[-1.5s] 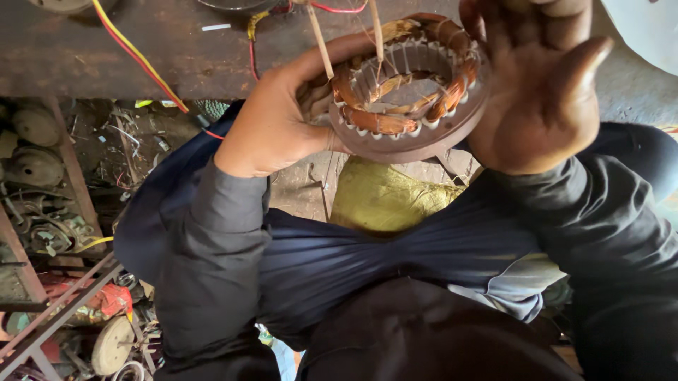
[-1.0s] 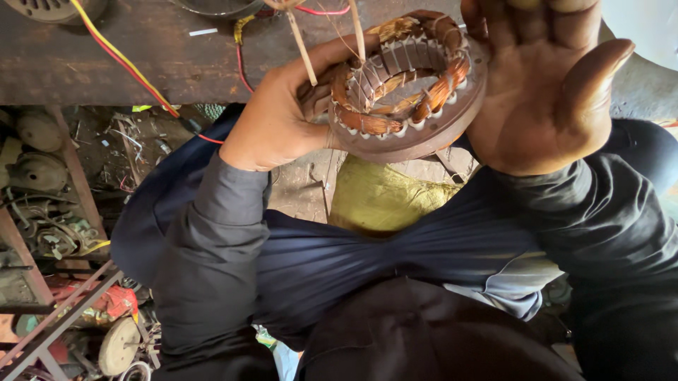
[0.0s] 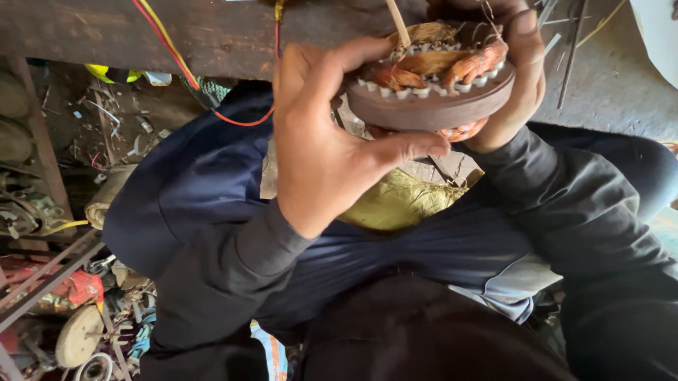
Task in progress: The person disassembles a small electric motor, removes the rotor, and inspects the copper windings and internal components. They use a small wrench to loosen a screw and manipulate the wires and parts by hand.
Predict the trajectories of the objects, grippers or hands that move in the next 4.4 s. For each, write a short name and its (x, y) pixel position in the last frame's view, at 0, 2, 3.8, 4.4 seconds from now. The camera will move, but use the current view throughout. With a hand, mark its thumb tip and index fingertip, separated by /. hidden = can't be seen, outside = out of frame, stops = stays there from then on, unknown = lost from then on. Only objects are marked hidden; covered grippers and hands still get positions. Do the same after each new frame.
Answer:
motor stator with copper windings: (430, 80) (433, 45) (434, 46) (433, 36)
left hand: (446, 148)/(378, 55) (405, 124)/(388, 62) (405, 104)/(424, 10) (452, 97)/(473, 87)
right hand: (540, 29)/(471, 14) (524, 33)/outside (496, 70)/(492, 33) (500, 54)/(495, 55)

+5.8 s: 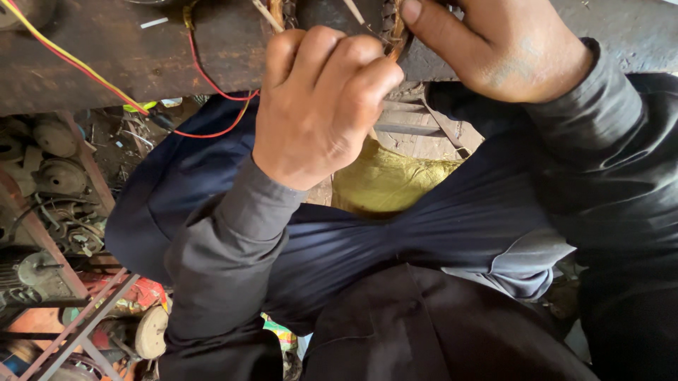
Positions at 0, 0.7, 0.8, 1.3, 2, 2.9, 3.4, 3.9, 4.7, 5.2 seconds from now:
motor stator with copper windings: (339, 16) (336, 16) (335, 16) (334, 13) (269, 71) outside outside (355, 5) (375, 22) (370, 13)
left hand: (363, 86)/(383, 69) (370, 84)/(398, 64) (372, 88)/(390, 78) (363, 78)/(370, 61) (336, 145)/(359, 131) (249, 75)/(246, 71) (353, 42)/(347, 43) (357, 54)/(346, 41) (376, 109)/(397, 91) (394, 92)/(397, 82)
right hand: (413, 14)/(421, 17) (407, 16)/(417, 17) (407, 17)/(417, 19) (411, 20)/(418, 20) (306, 99)/(288, 26) (165, 165)/(76, 56) outside (426, 6)/outside (454, 6)/outside outside

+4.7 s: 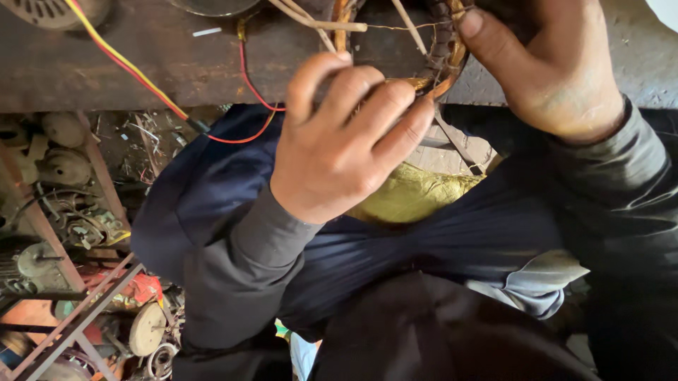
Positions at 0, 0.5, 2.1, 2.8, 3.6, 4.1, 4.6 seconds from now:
motor stator with copper windings: (397, 37) (392, 28) (378, 46) (389, 54) (406, 29) (411, 18) (398, 28)
left hand: (393, 119)/(415, 103) (412, 104)/(416, 95) (326, 152)/(297, 117) (346, 114)/(287, 91) (345, 99)/(291, 84) (348, 96)/(336, 47) (364, 68)/(366, 43)
right hand: (473, 27)/outside (480, 7)/(469, 18) unknown

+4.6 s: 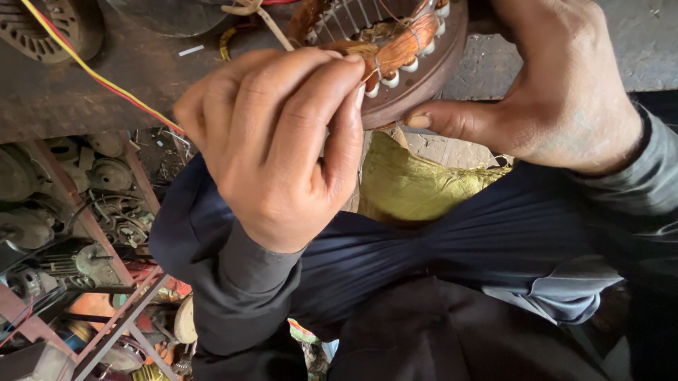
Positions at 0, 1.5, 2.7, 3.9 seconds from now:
motor stator with copper windings: (381, 44) (387, 48) (402, 43) (359, 54)
left hand: (354, 84)/(352, 60) (374, 73)/(358, 57) (370, 97)/(381, 50) (375, 114)/(397, 88)

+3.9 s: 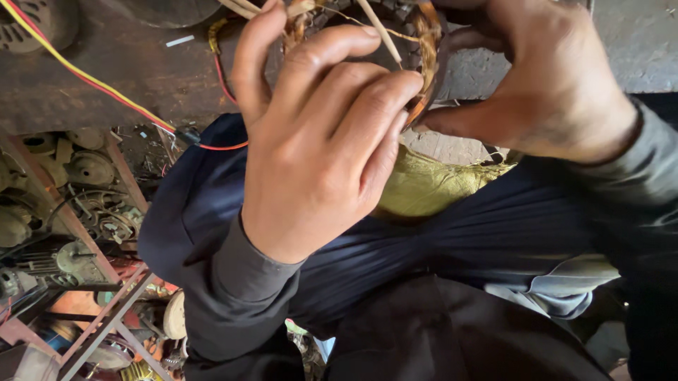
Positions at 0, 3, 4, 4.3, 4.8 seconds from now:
motor stator with copper windings: (366, 44) (365, 61) (355, 58) (370, 51) (382, 48)
left hand: (379, 110)/(405, 82) (301, 37)/(288, 17) (325, 120)/(266, 33) (345, 123)/(289, 29) (360, 127)/(309, 17)

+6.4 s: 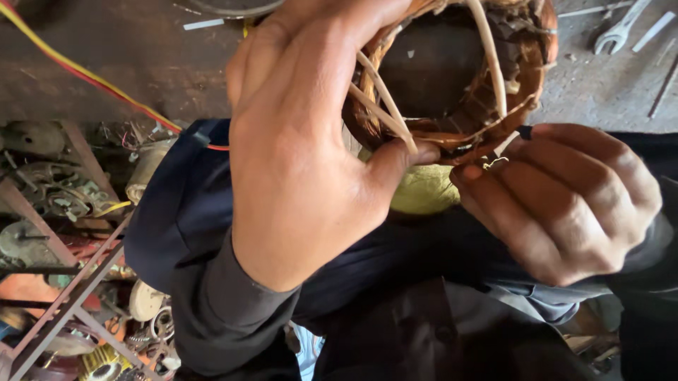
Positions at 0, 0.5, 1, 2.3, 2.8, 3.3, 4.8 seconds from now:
motor stator with copper windings: (445, 66) (439, 86) (438, 86) (392, 85) (392, 82) (401, 87) (387, 80)
left hand: (387, 148)/(389, 37) (399, 153)/(366, 61) (397, 151)/(364, 58) (379, 127)/(324, 97) (410, 130)/(326, 108) (409, 125)/(331, 89) (415, 110)/(281, 73)
right hand: (455, 176)/(470, 166) (469, 140)/(496, 149) (478, 155)/(498, 144) unknown

